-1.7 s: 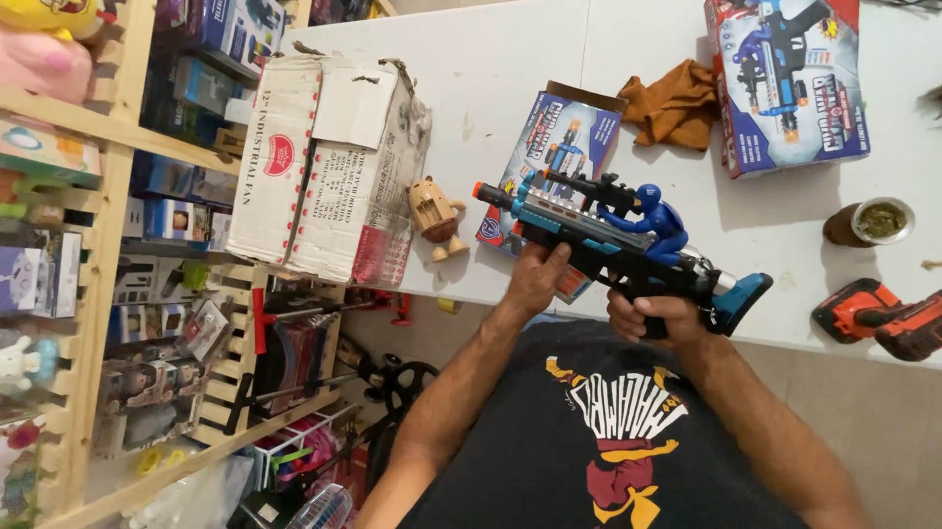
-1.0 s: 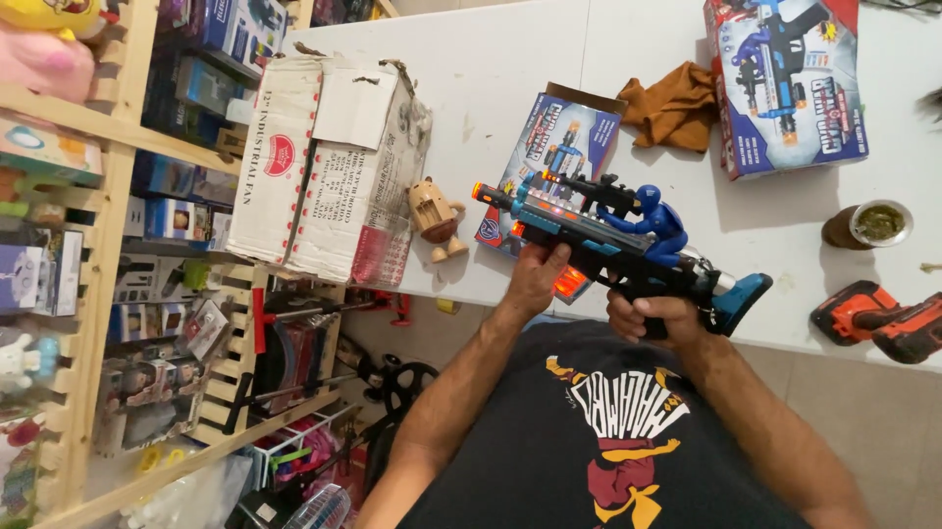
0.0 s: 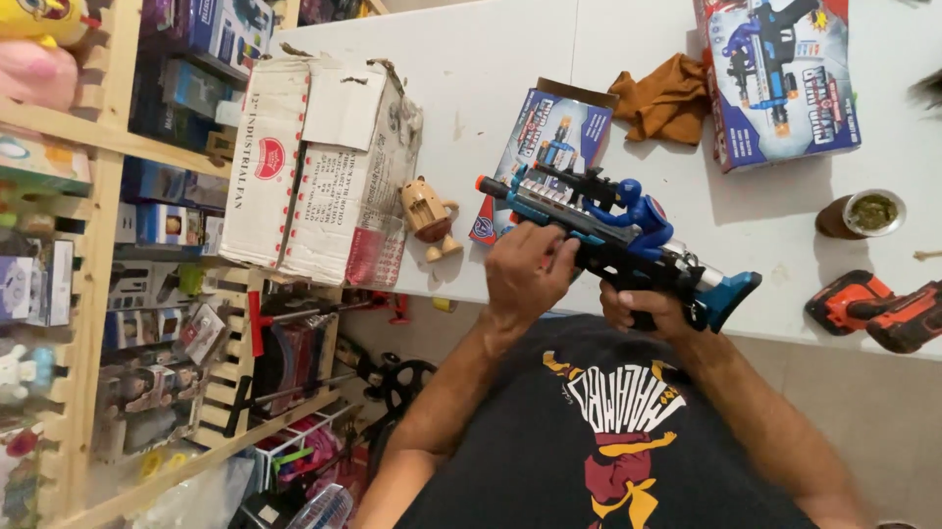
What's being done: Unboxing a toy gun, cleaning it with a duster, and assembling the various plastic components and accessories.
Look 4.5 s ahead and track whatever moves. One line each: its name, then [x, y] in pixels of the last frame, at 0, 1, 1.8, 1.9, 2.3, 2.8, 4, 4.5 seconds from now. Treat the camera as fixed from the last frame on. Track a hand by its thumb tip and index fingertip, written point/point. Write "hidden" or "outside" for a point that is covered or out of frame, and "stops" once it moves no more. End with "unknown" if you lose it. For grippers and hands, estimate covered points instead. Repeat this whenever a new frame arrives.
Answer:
left hand: [576, 238]/[562, 237] [600, 230]/[588, 219] [611, 239]/[599, 221] [607, 237]/[595, 221] [612, 247]/[597, 233] [522, 220]/[509, 200] [614, 238]/[610, 227] [611, 237]/[598, 228]
right hand: [619, 304]/[603, 295] [601, 297]/[612, 317] [599, 301]/[608, 316] [599, 296]/[613, 317] [593, 281]/[614, 309] [619, 297]/[620, 310] [609, 305]/[604, 304] [607, 308]/[584, 293]

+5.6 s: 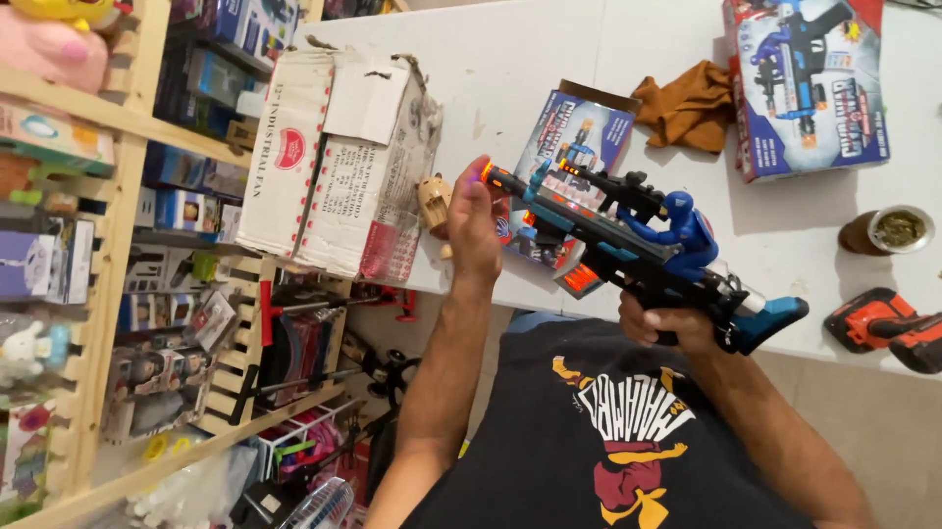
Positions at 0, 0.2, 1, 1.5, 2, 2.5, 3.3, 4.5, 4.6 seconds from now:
black and blue toy gun with figure: [636, 254] [639, 256] [640, 256] [642, 255] [636, 254] [646, 252] [654, 256] [672, 258] [672, 258]
left hand: [474, 182]/[486, 164] [495, 181]/[493, 160] [481, 175]/[481, 156] [501, 182]/[495, 159] [482, 166]/[478, 148] [493, 167]/[488, 148] [498, 180]/[496, 156] [503, 198]/[504, 162] [502, 196]/[503, 161]
right hand: [645, 318]/[625, 291] [646, 322]/[622, 286] [644, 322]/[616, 281] [648, 319]/[618, 282] [638, 318]/[607, 275] [649, 315]/[621, 269] [657, 320]/[656, 330] [690, 327]/[684, 337] [687, 327]/[675, 331]

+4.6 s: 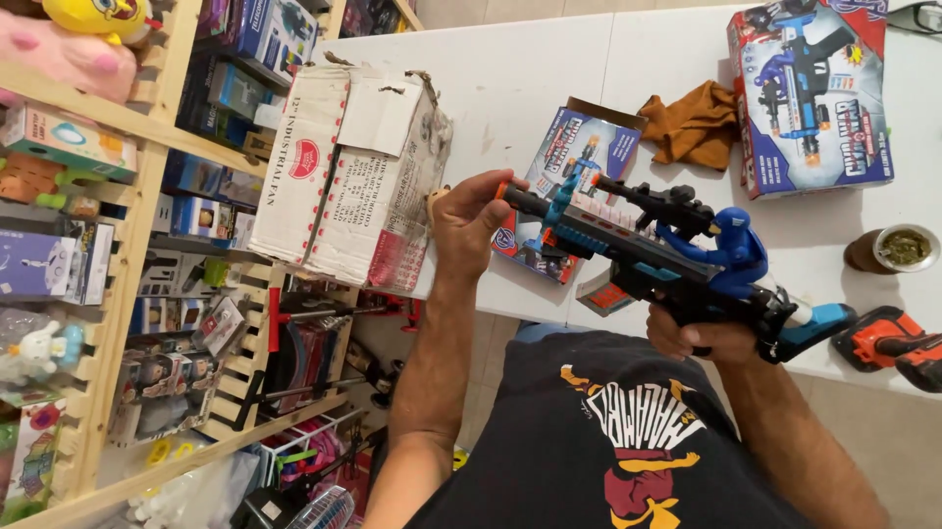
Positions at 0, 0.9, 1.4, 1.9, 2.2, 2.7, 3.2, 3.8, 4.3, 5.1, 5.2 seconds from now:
black and blue toy gun with figure: [671, 267] [668, 266] [667, 265] [667, 266] [667, 268] [665, 267] [627, 268] [544, 219] [505, 199] stops
left hand: [507, 205]/[508, 172] [502, 204]/[504, 169] [505, 203]/[507, 169] [505, 205]/[508, 171] [501, 204]/[503, 170] [503, 203]/[507, 173] [515, 192]/[495, 162] [512, 251]/[527, 213] [460, 215]/[480, 190] [458, 226]/[482, 196] [463, 227]/[485, 196]
right hand: [686, 336]/[674, 339] [683, 338]/[665, 327] [681, 338]/[654, 312] [679, 334]/[659, 329] [678, 335]/[648, 290] [684, 333]/[661, 340] [615, 321]/[615, 299] [577, 266]/[569, 247] [543, 263]/[537, 237] [536, 260]/[529, 238] [538, 264]/[530, 241]

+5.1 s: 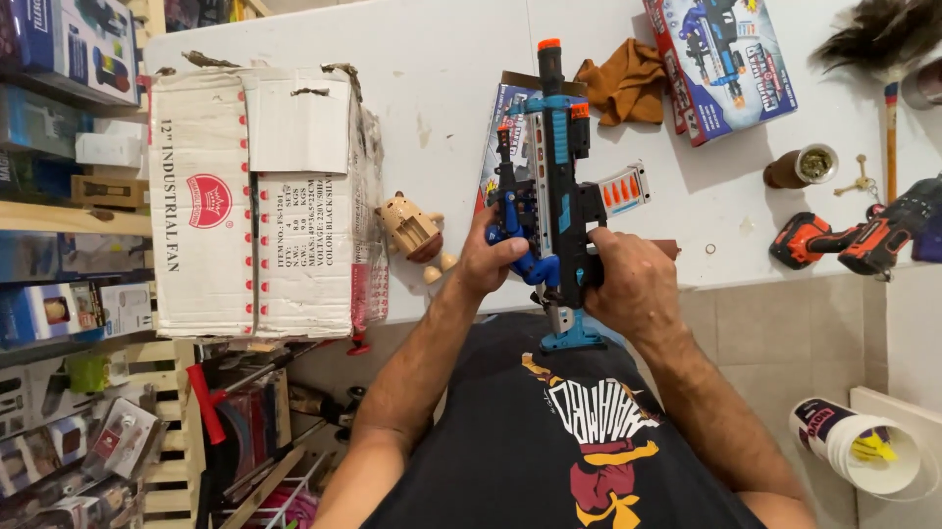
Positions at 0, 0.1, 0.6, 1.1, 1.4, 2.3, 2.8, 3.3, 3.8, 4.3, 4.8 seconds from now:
black and blue toy gun with figure: [562, 206] [561, 205] [558, 205] [562, 208] [561, 210] [555, 215] stops
left hand: [533, 244]/[545, 203] [536, 243]/[546, 202] [534, 245]/[542, 204] [535, 253]/[542, 211] [542, 271]/[549, 219] [539, 283]/[537, 226] [541, 285]/[533, 221] [534, 283]/[535, 229] [515, 248]/[528, 213] stops
right hand: [594, 256]/[589, 236] [599, 260]/[593, 239] [591, 259]/[588, 237] [583, 258]/[586, 239] [581, 261]/[593, 249] [585, 263]/[590, 251] [580, 266]/[592, 253] stops

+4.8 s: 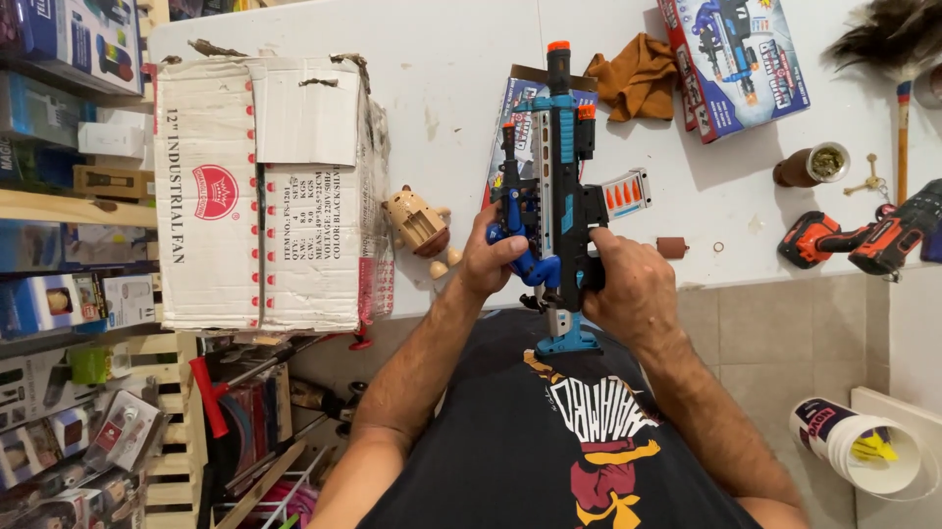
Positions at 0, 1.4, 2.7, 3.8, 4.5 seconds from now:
black and blue toy gun with figure: [564, 209] [593, 225] [592, 225] [598, 240] [593, 254]
left hand: [534, 239]/[548, 206] [551, 224]/[547, 240] [552, 225]/[551, 237] [572, 259]/[562, 224] [608, 271]/[616, 194]
right hand: [590, 261]/[592, 235] [593, 272]/[597, 285] [589, 274]/[595, 286] [580, 309]/[577, 299] [586, 317]/[579, 289]

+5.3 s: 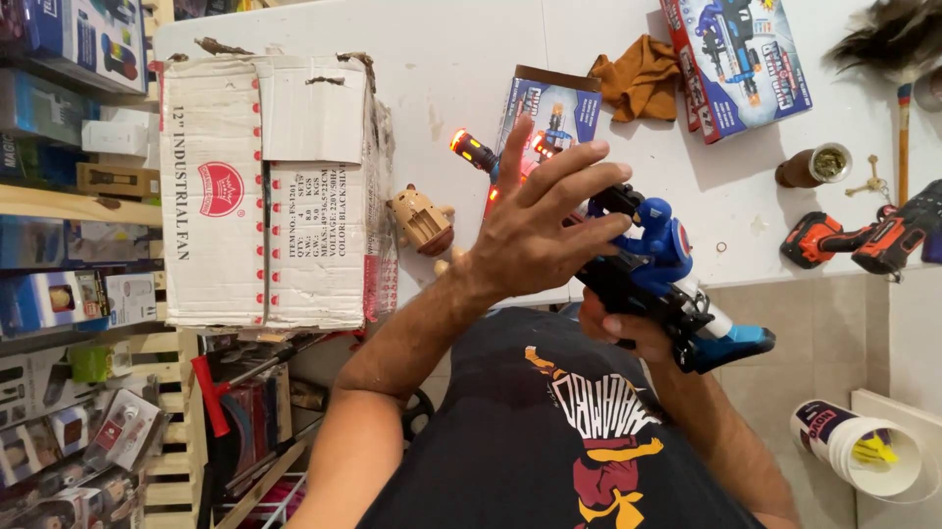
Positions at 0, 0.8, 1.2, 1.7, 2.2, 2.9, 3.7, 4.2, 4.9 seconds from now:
left hand: [629, 236]/[623, 224] [630, 237]/[625, 248] [625, 243]/[624, 253] [612, 225]/[621, 243] [631, 245]/[620, 250] [624, 235]/[618, 249] [618, 231]/[623, 239] [618, 233]/[622, 243] [471, 173]/[479, 117]
right hand: [605, 317]/[575, 220] [605, 328]/[592, 293] [601, 328]/[592, 298] [595, 328]/[592, 274] [600, 326]/[594, 278] [600, 320]/[592, 283] [608, 322]/[600, 295] [611, 328]/[602, 308] [624, 333]/[616, 325]

